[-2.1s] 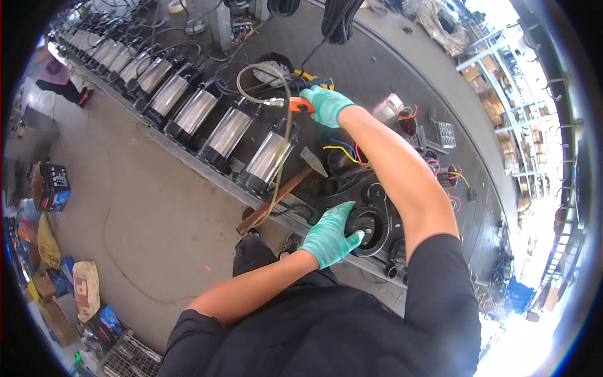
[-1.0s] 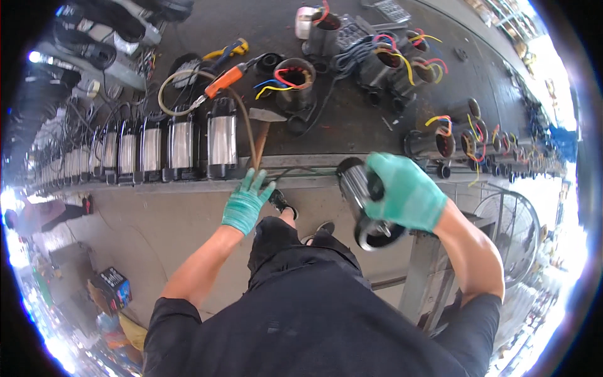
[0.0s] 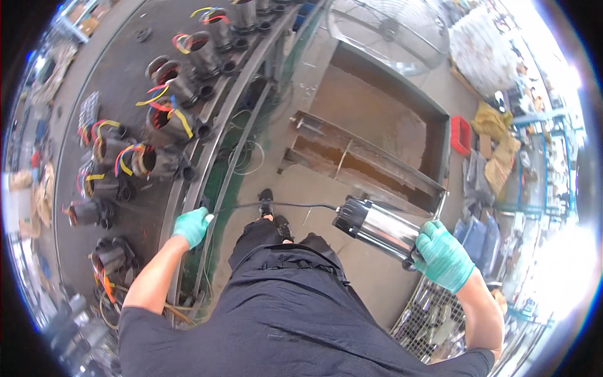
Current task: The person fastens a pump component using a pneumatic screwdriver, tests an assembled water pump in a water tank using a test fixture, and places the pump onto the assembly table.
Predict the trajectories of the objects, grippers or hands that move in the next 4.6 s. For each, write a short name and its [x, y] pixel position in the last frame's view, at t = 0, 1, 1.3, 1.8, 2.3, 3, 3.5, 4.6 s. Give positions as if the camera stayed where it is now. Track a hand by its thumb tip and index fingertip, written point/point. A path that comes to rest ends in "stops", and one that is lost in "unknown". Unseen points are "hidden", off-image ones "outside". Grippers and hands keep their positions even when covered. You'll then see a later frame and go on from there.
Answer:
steel and black water pump with cable: [384, 231] [366, 164] [346, 161] [337, 161] [333, 159] [334, 157] [326, 157] [327, 160]
metal T-handle test fixture rod: hidden hidden [427, 219] [425, 201] [390, 186] [394, 185] [397, 183] [381, 182]
left hand: [212, 218]/[205, 217] [335, 164]/[320, 144] [331, 163]/[315, 142] [324, 163]/[311, 145] [321, 160]/[310, 143] [321, 160]/[310, 143] [317, 159]/[305, 141] [320, 162]/[305, 145]
right hand: [417, 259]/[422, 247] [393, 186]/[396, 174] [424, 219]/[429, 220] [423, 209]/[424, 206] [396, 196]/[394, 191] [399, 193]/[398, 187] [401, 189]/[399, 184] [391, 185]/[388, 186]

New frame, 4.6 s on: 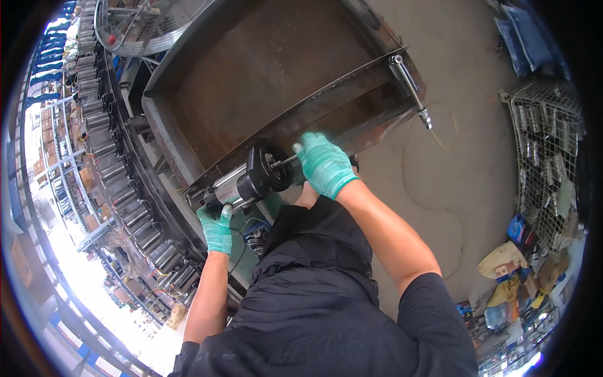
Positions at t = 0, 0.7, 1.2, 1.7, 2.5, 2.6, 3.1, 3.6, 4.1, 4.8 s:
steel and black water pump with cable: [242, 182] [248, 178] [249, 177] [248, 177] [249, 178] [249, 178] [249, 178] [247, 178] [250, 177] [249, 171]
metal T-handle test fixture rod: [285, 161] [292, 159] [291, 158] [292, 157] [291, 158] [291, 159] [291, 158] [293, 161] [293, 154] [300, 155]
right hand: [301, 147]/[308, 142] [298, 136]/[308, 152] [290, 140]/[312, 151] [300, 139]/[312, 137] [302, 146]/[305, 133] [312, 158]/[305, 147] [313, 162]/[302, 143] [310, 160]/[303, 133] [307, 150]/[309, 137] [307, 138]/[324, 132]

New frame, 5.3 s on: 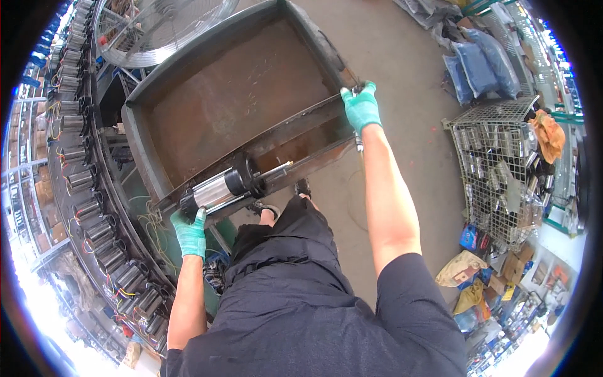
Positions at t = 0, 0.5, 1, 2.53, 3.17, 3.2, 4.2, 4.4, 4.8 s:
steel and black water pump with cable: [220, 189] [221, 191] [223, 192] [237, 187] [236, 183] [237, 182] stops
metal T-handle test fixture rod: [275, 171] [279, 170] [282, 171] [290, 165] hidden hidden hidden hidden hidden
metal T-handle test fixture rod: [168, 208] [168, 208] [168, 208] [168, 208] [174, 208] [171, 209] [179, 213] [188, 208] [188, 208]
chrome air inflator chuck with hose: [358, 127] [314, 187] [313, 188] [296, 163] hidden hidden hidden hidden hidden
left hand: [202, 209]/[185, 206] [205, 211]/[187, 210] [207, 213]/[188, 211] [201, 213]/[191, 210] [178, 213]/[174, 205] [177, 213]/[174, 206] [179, 209]/[183, 195] [192, 211]/[185, 194] [190, 209]/[182, 190]
right hand: [346, 86]/[365, 77] [298, 151]/[291, 158] [300, 156]/[294, 159] [286, 153]/[290, 146] [263, 176]/[259, 146] [263, 176]/[258, 146] [267, 172]/[263, 145] stops

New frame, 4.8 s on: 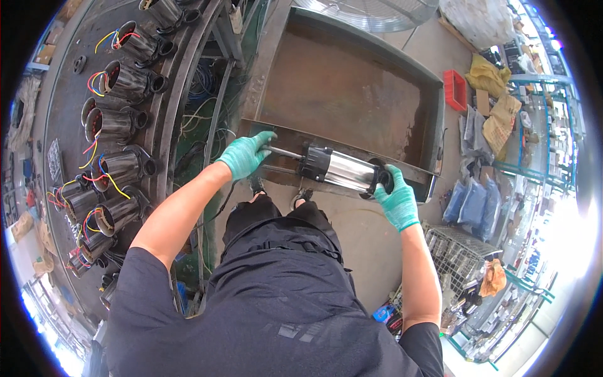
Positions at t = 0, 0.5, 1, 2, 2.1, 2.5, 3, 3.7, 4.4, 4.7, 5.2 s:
steel and black water pump with cable: [347, 171] [345, 171] [345, 171] [344, 172] [343, 171] [343, 171] [343, 172] [344, 173] [355, 187] [355, 187] [345, 174]
metal T-handle test fixture rod: [283, 153] [284, 153] [281, 152] [282, 155] [284, 155] [280, 155] [280, 157] [281, 158] [332, 183] [332, 183] [282, 159]
chrome air inflator chuck with hose: hidden hidden hidden hidden hidden hidden hidden hidden [404, 181] [320, 178] [234, 181]
left hand: [268, 151]/[276, 129] [269, 162]/[279, 134] [271, 152]/[276, 136] [276, 137]/[260, 164] [276, 146]/[263, 162] [275, 155]/[257, 139] [271, 156]/[272, 153] [267, 164]/[268, 141] [385, 204]/[384, 156] [279, 136]/[291, 128] [228, 137]/[232, 150]
right hand: [379, 185]/[389, 165] [379, 185]/[388, 166] [378, 185]/[388, 165] [377, 186]/[387, 165] [377, 185]/[387, 165] [377, 185]/[387, 165] [376, 187]/[387, 166] [377, 188]/[388, 168] [388, 177]/[397, 164] [382, 177]/[397, 157] [376, 170]/[377, 162]

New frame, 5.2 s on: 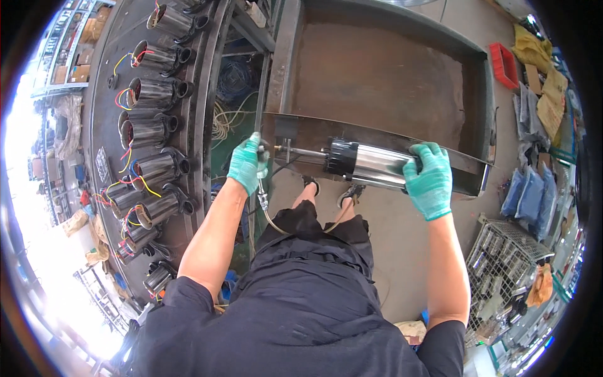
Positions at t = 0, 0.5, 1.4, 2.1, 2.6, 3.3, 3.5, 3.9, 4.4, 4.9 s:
steel and black water pump with cable: [377, 166] [376, 164] [377, 166] [377, 167] [377, 161] [377, 161] [379, 160] [390, 158] [404, 99] [379, 98]
metal T-handle test fixture rod: [303, 152] [304, 152] [305, 153] [305, 153] [299, 149] [299, 149] [300, 152] [312, 148] [342, 80] [332, 88]
chrome air inflator chuck with hose: [261, 176] [265, 171] [266, 172] [266, 170] [446, 196] [486, 174] [486, 181] stops
left hand: [256, 132]/[261, 145] [273, 132]/[276, 142] [276, 136]/[280, 146] [268, 128]/[274, 137] [408, 183]/[402, 148] [288, 180]/[280, 180] [297, 212]/[286, 205] [242, 175]/[246, 170] [299, 92]/[301, 85] [310, 100]/[305, 100]
right hand: [415, 160]/[416, 150] [419, 162]/[417, 151] [420, 166]/[416, 152] [415, 166]/[415, 154] [438, 217]/[443, 211] [477, 178]/[482, 172] [420, 176]/[426, 152] [436, 159]/[433, 156] [430, 97]/[434, 96] [405, 96]/[410, 80]

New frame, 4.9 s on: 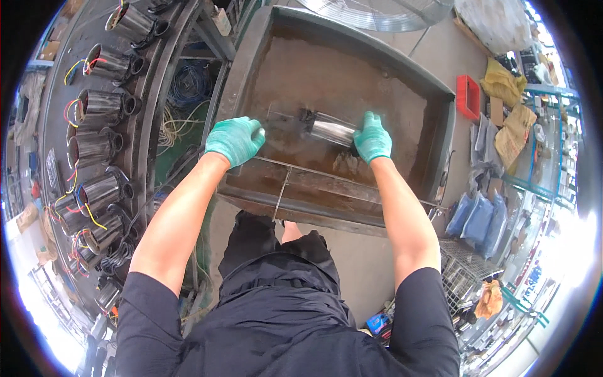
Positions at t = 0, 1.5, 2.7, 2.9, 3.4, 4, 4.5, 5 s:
steel and black water pump with cable: [332, 129] [313, 132] [302, 137] [304, 136] [309, 136] stops
metal T-handle test fixture rod: hidden [390, 156] [375, 158] [378, 157] [384, 158] stops
left hand: [260, 130]/[255, 129] [330, 131]/[325, 127] [318, 131]/[317, 130] [319, 131]/[317, 130] [324, 132]/[322, 132] stops
right hand: [360, 131]/[368, 115] [417, 182]/[422, 175] stops

